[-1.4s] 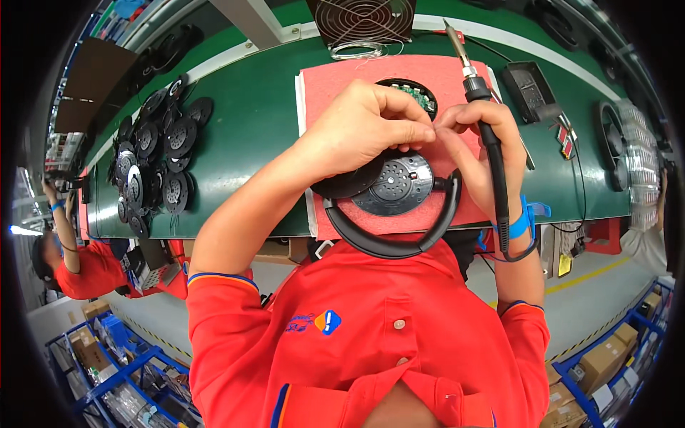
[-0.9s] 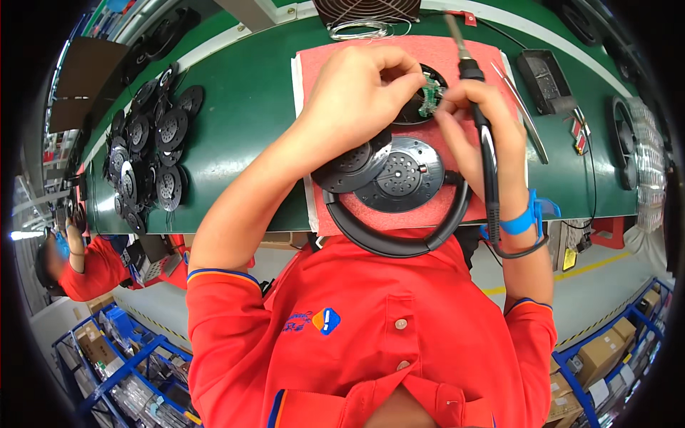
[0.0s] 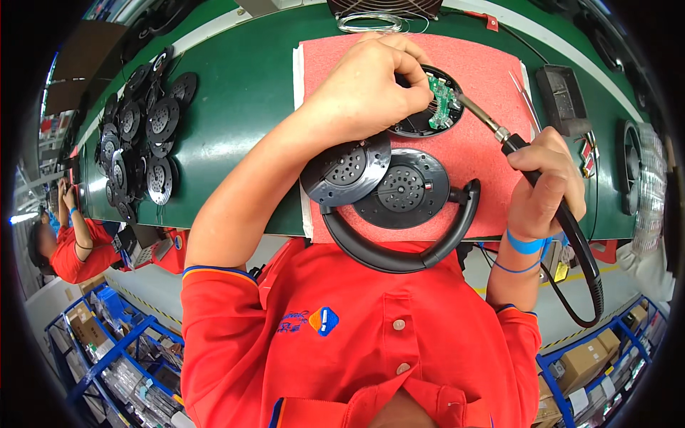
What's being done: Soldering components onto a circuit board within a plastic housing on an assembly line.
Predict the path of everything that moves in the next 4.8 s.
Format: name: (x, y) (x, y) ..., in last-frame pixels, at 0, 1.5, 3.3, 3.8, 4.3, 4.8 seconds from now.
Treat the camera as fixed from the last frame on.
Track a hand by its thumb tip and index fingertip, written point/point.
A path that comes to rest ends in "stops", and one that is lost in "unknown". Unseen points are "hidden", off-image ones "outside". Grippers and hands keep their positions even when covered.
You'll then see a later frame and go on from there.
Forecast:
soldering iron with black handle: (524, 158) (508, 153) hidden (515, 157) stops
right hand: (547, 173)/(519, 154) (522, 147)/(501, 153) unknown

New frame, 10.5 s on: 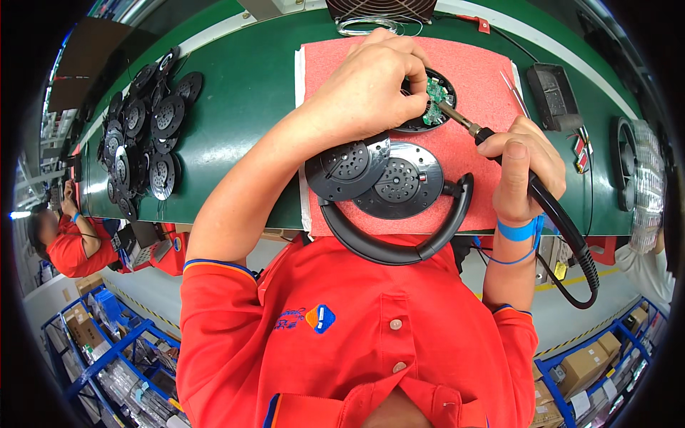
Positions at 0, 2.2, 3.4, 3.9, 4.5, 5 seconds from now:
soldering iron with black handle: (498, 149) hidden (509, 153) (508, 151) (522, 154) (502, 154)
left hand: (416, 97)/(412, 88) (428, 99)/(427, 92) (422, 97)/(423, 90) (420, 94)/(416, 90) (432, 101)/(431, 97) (423, 97)/(421, 99)

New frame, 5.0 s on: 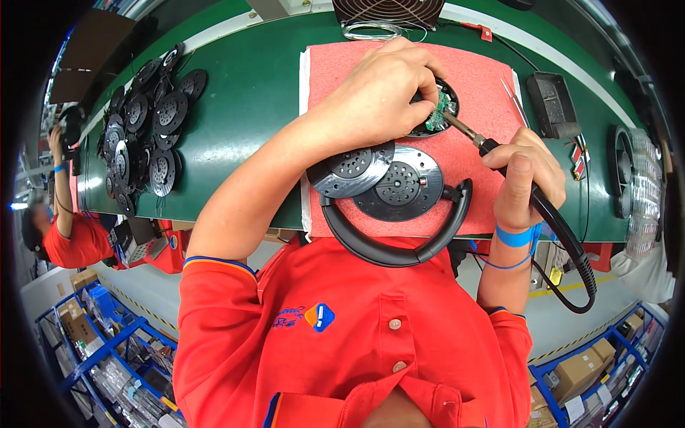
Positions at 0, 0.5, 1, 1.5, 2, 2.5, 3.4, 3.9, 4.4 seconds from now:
round black speaker plate with wires: (351, 160) (350, 162) (350, 162) (351, 167) (352, 169) (353, 170) (353, 173) (354, 174) (355, 178)

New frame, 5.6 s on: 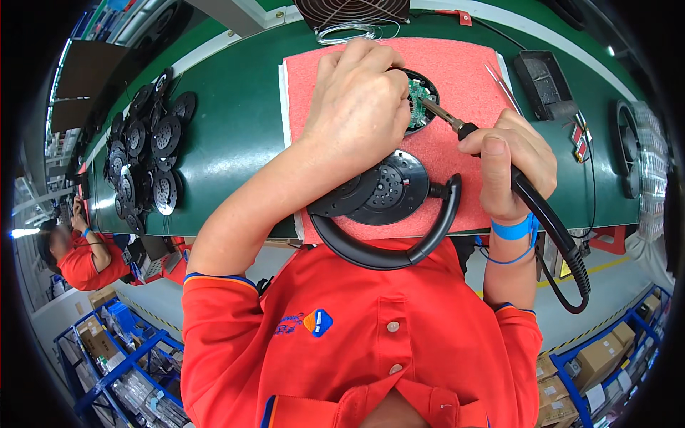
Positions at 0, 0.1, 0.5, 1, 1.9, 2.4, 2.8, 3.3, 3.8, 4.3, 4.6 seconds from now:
soldering iron with black handle: (482, 142) (481, 142) (476, 141) (489, 142) (413, 250) (610, 272) (633, 110) (582, 26) (536, 157) (655, 309) (576, 203)
black headphones with open earcup and green circuit board: (386, 182) (386, 182) (386, 182) (386, 182) (387, 174) (615, 162) (612, 60) (549, 0) hidden hidden hidden
round black speaker plate with wires: (342, 186) (343, 186) (344, 187) (346, 186) (338, 168) (600, 119) (599, 33) hidden hidden hidden hidden
black headphones with open earcup and green circuit board: hidden hidden hidden hidden hidden outside outside hidden (393, 168) (384, 168) (409, 181)
left hand: (395, 102)/(395, 98) (397, 102)/(397, 94) (398, 100)/(397, 92) (402, 102)/(403, 90) (265, 67)/(256, 62) outside outside unknown
right hand: (477, 133)/(473, 144) (476, 132)/(472, 143) (473, 132)/(469, 143) (501, 135)/(488, 147) (404, 268)/(404, 269) (581, 274)/(588, 286) (624, 133)/(629, 122) (575, 41)/(578, 30) (515, 178)/(522, 168) unknown

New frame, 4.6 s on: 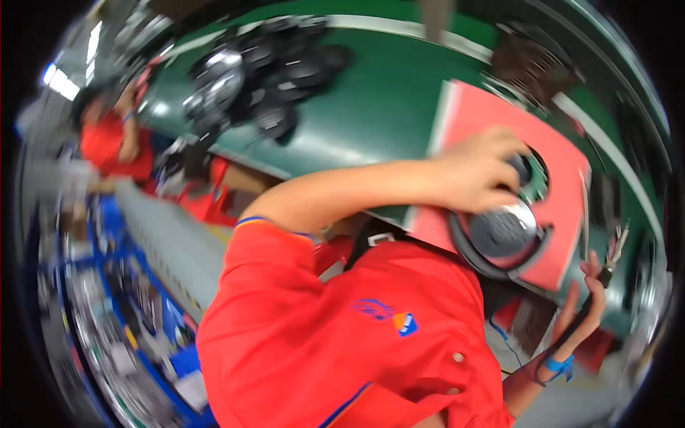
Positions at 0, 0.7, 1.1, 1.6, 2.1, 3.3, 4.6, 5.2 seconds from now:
soldering iron with black handle: (599, 287) (545, 185) (550, 189) (568, 178) (591, 176) (568, 133) (565, 223) (555, 217)
black headphones with open earcup and green circuit board: (503, 225) (496, 223) (495, 228) (492, 221) stops
round black speaker plate with silver magnet and wires: (306, 24) (296, 24) (301, 26) (469, 189) (505, 208) (478, 176) (458, 196) (459, 196)
left hand: (505, 201)/(511, 184) (300, 40)/(303, 36) (300, 35)/(304, 33) (509, 169)/(505, 175) (545, 186)/(541, 186) (520, 140)/(516, 141) (508, 161)/(504, 158) (508, 159)/(504, 157)
right hand: (583, 289)/(592, 284) (529, 198)/(531, 187) (529, 202)/(533, 190) (536, 196)/(552, 179) (552, 184)/(574, 172) (533, 148)/(552, 130) (584, 236)/(561, 226) (566, 214)/(550, 218)

